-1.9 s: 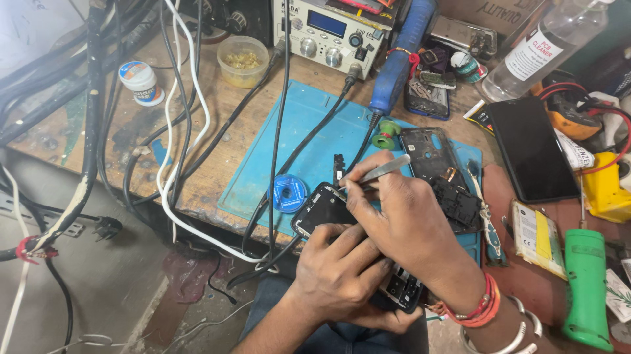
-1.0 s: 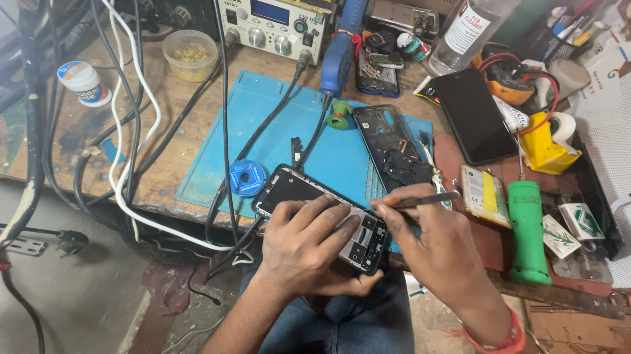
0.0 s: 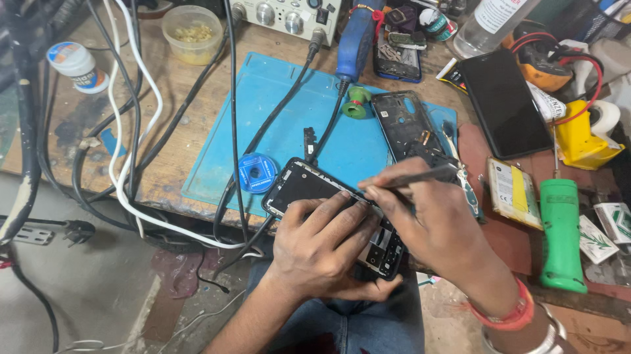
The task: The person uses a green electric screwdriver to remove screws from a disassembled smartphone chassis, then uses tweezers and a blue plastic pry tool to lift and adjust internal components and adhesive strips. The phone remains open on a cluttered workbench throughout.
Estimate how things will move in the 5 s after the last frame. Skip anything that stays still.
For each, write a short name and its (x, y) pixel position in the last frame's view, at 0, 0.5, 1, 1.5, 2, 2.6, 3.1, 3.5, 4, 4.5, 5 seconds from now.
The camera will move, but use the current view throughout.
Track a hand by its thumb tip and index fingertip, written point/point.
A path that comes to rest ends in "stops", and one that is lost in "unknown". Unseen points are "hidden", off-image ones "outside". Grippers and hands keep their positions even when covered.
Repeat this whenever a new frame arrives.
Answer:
metal tweezers: (410, 178) (332, 129) (329, 130) (338, 127) (327, 129) (469, 215) (322, 120) (475, 221) (427, 198) (369, 143) (340, 124)
left hand: (395, 272)/(370, 218) (394, 271)/(368, 230) (394, 272)/(368, 231) (394, 270)/(368, 230) (397, 272)/(367, 231) (397, 271)/(370, 220) (395, 272)/(367, 225) (393, 268)/(368, 218) (392, 269)/(368, 216) (392, 270)/(367, 221) (390, 270)/(368, 223)
right hand: (379, 195)/(382, 184) (300, 154)/(308, 139) (300, 151)/(311, 135) (304, 150)/(316, 137) (303, 151)/(312, 137) (428, 229)/(437, 214) (305, 153)/(314, 137) (426, 229)/(435, 213) (393, 208)/(395, 195) (335, 169)/(348, 153) (301, 147)/(314, 131)

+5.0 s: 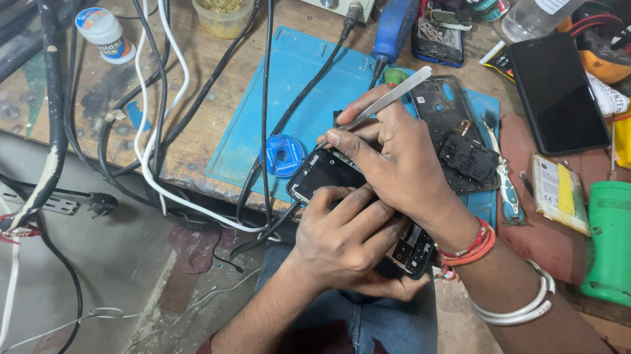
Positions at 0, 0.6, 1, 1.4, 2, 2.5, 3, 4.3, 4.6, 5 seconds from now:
black and silver open smartphone chassis: (361, 213) (362, 209) (363, 206) (365, 207) (363, 208) (365, 205) (363, 208) (373, 210) (371, 212) (369, 216)
metal tweezers: (377, 106) (369, 114) (500, 194) (507, 202) (597, 252) (529, 221) (529, 188) stops
left hand: (422, 270)/(401, 218) (422, 267)/(401, 219) (423, 265)/(399, 210) (425, 269)/(403, 213) (423, 269)/(401, 215) (431, 268)/(406, 212) (427, 266)/(406, 211) (430, 252)/(411, 204) (430, 265)/(409, 209) (429, 277)/(407, 219)
right hand: (333, 131)/(348, 114) (335, 134)/(350, 119) (449, 211)/(466, 194) (462, 223)/(481, 205) (504, 249)/(515, 232) (526, 245)/(562, 229) (535, 226)/(581, 212) (595, 12)/outside outside (452, 129)/(466, 90)

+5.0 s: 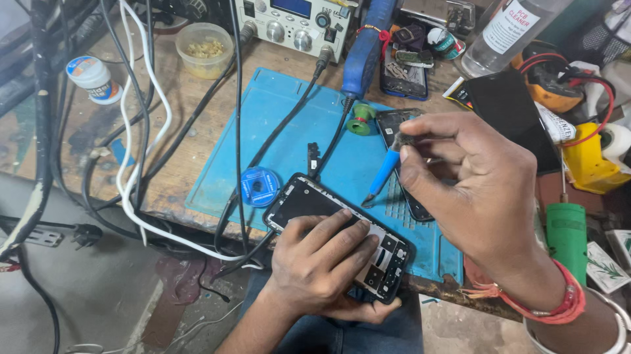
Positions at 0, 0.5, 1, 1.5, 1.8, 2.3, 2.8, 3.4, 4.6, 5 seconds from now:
blue-handled pry tool with metal ends: (384, 172) (406, 147) (340, 179) (327, 168) (327, 162) (313, 164) (315, 153) (350, 145) (372, 175) (373, 198)
right hand: (402, 159)/(410, 127) (403, 149)/(406, 112) (315, 181)/(315, 162) (301, 177)/(306, 159) (299, 168)/(307, 158) (285, 168)/(303, 167) (288, 158)/(305, 160) (314, 157)/(344, 168) (359, 181)/(394, 194) (366, 202)/(362, 194)

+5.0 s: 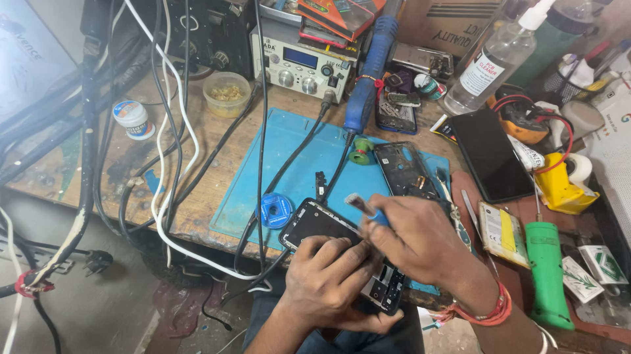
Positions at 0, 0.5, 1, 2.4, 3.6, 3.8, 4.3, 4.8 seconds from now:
blue-handled pry tool with metal ends: (379, 218) (361, 195) (424, 237) hidden (312, 186) (325, 170) (331, 177) (429, 225)
right hand: (373, 222)/(369, 215) (342, 198)/(345, 199) (406, 244)/(411, 245) (464, 226)/(465, 220) (302, 201)/(314, 189) (309, 186)/(321, 174) (315, 192)/(338, 188) (406, 243)/(422, 238)

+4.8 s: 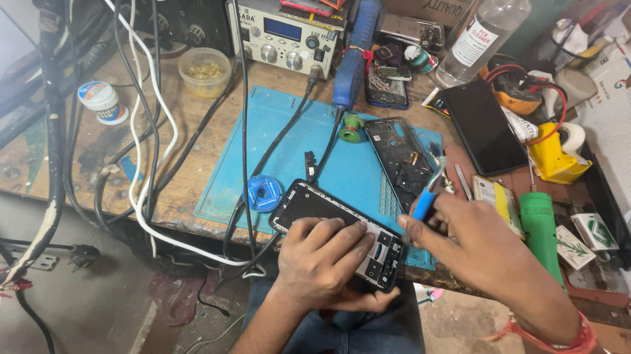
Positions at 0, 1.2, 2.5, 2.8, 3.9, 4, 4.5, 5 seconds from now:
blue-handled pry tool with metal ends: (424, 204) (404, 221) (427, 231) (430, 230) (436, 280) (450, 249) (431, 284) (399, 278)
left hand: (395, 288)/(367, 239) (398, 289)/(372, 239) (398, 289)/(373, 241) (395, 290)/(373, 242) (395, 285)/(375, 240) (394, 285)/(374, 242) (396, 292)/(375, 238) (384, 278)/(374, 219)
right hand: (401, 223)/(418, 217) (399, 238)/(401, 222) (413, 249)/(422, 237) (404, 252)/(419, 243) (410, 277)/(407, 261) (412, 270)/(407, 255) (405, 306)/(401, 288) (374, 286)/(377, 272)

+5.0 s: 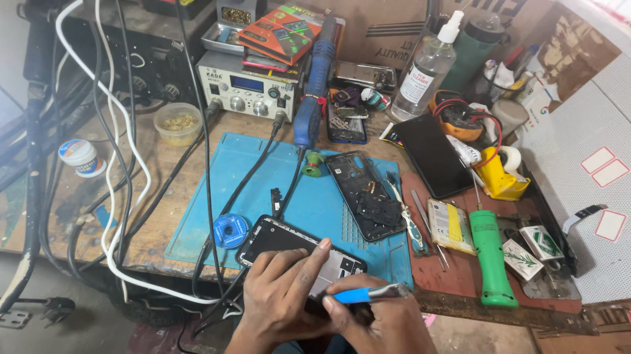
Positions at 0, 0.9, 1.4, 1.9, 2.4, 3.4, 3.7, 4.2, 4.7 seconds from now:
black and silver open smartphone chassis: (301, 264) (304, 264) (309, 241) (305, 260) (310, 278) (310, 296) (314, 305) (314, 308) (319, 305)
metal tweezers: (429, 227) (429, 227) (429, 227) (429, 227) (445, 249) (459, 324) (413, 329) (350, 308) (357, 295)
blue-handled pry tool with metal ends: (359, 294) (420, 196) stops
left hand: (342, 294)/(326, 237) (325, 295)/(338, 277) (273, 226)/(268, 197) (236, 235)/(291, 200) (243, 239)/(288, 194) (256, 247)/(315, 213) (267, 255)/(323, 224) (285, 259)/(331, 246) (285, 259)/(326, 244)
right hand: (335, 303)/(339, 290) (396, 257)/(410, 233) (371, 295)/(396, 272) (383, 318)/(400, 292) (447, 264)/(459, 247) (440, 312)/(448, 309) (403, 324)/(410, 310) (320, 292)/(322, 272) (325, 280)/(336, 270)

